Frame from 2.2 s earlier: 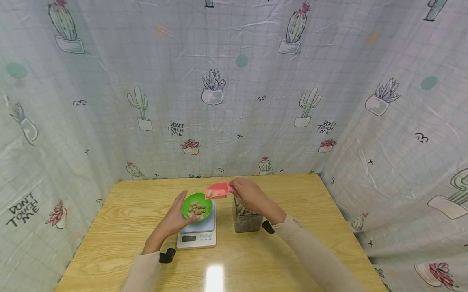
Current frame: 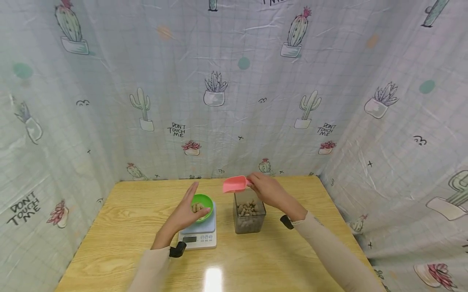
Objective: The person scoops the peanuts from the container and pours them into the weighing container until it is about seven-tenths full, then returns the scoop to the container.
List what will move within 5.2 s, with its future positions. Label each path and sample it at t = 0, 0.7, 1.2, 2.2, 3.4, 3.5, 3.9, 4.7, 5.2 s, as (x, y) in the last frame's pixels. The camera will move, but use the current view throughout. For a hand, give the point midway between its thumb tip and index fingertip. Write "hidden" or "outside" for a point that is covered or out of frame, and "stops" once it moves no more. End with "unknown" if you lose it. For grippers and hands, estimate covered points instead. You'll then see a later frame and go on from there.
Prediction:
red plastic scoop: (236, 184) (256, 190) (253, 197) (252, 205) (249, 200) (250, 199) (245, 202) (249, 199) (254, 195)
left hand: (202, 195) (223, 194) (239, 200) (242, 201) stops
right hand: (245, 184) (265, 190) (261, 194) (256, 202) (255, 200) (256, 199) (249, 201) (257, 201) (262, 196)

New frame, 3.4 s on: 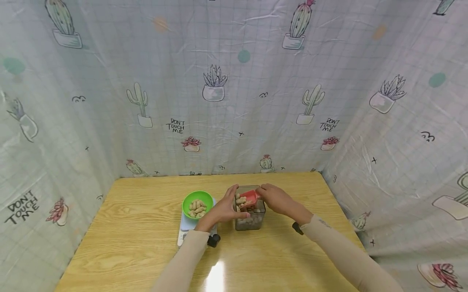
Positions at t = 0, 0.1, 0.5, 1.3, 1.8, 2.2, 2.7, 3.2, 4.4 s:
red plastic scoop: (249, 198) (250, 197) (245, 199) (249, 197) (254, 193) (256, 187) (250, 180) (235, 180) (213, 195)
right hand: (256, 198) (256, 197) (250, 199) (257, 199) (263, 194) (265, 188) (259, 180) (243, 180) (220, 194)

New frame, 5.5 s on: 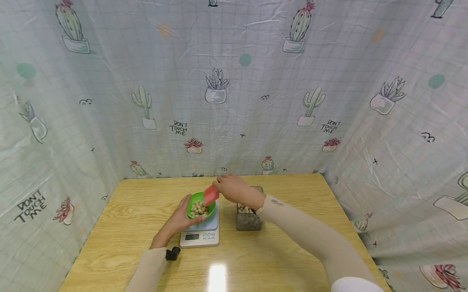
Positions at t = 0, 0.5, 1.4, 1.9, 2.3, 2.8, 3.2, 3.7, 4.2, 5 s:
red plastic scoop: (211, 195) (212, 195) (246, 187) (257, 193) (255, 197) (251, 201) (250, 202) (247, 205) (248, 203) (247, 200)
left hand: (196, 206) (193, 203) (209, 194) (229, 193) (242, 198) stops
right hand: (216, 188) (221, 193) (256, 188) (266, 192) (262, 192) (255, 196) (255, 197) (252, 202) stops

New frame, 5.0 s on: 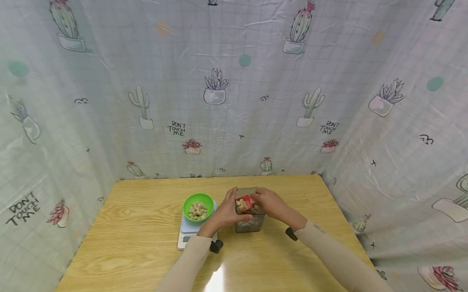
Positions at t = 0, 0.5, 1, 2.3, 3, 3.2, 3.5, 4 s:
red plastic scoop: (246, 202) (250, 202) (254, 200) (249, 184) (228, 184) (222, 189) (215, 194) (212, 198)
left hand: (243, 201) (243, 201) (243, 201) (223, 189) (197, 197) (195, 201) (194, 205) unknown
right hand: (251, 202) (256, 202) (262, 201) (257, 185) (235, 186) (230, 189) (222, 193) (217, 197)

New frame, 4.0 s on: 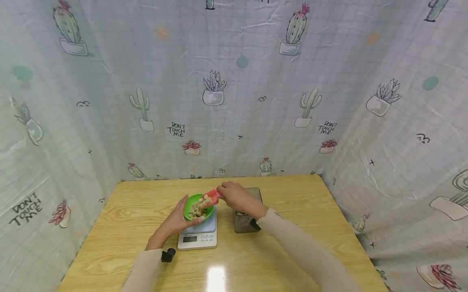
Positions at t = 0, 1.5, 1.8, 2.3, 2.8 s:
red plastic scoop: (211, 198) (217, 185) (231, 183) (249, 191) (246, 204)
right hand: (216, 197) (224, 184) (238, 183) (258, 191) (253, 201)

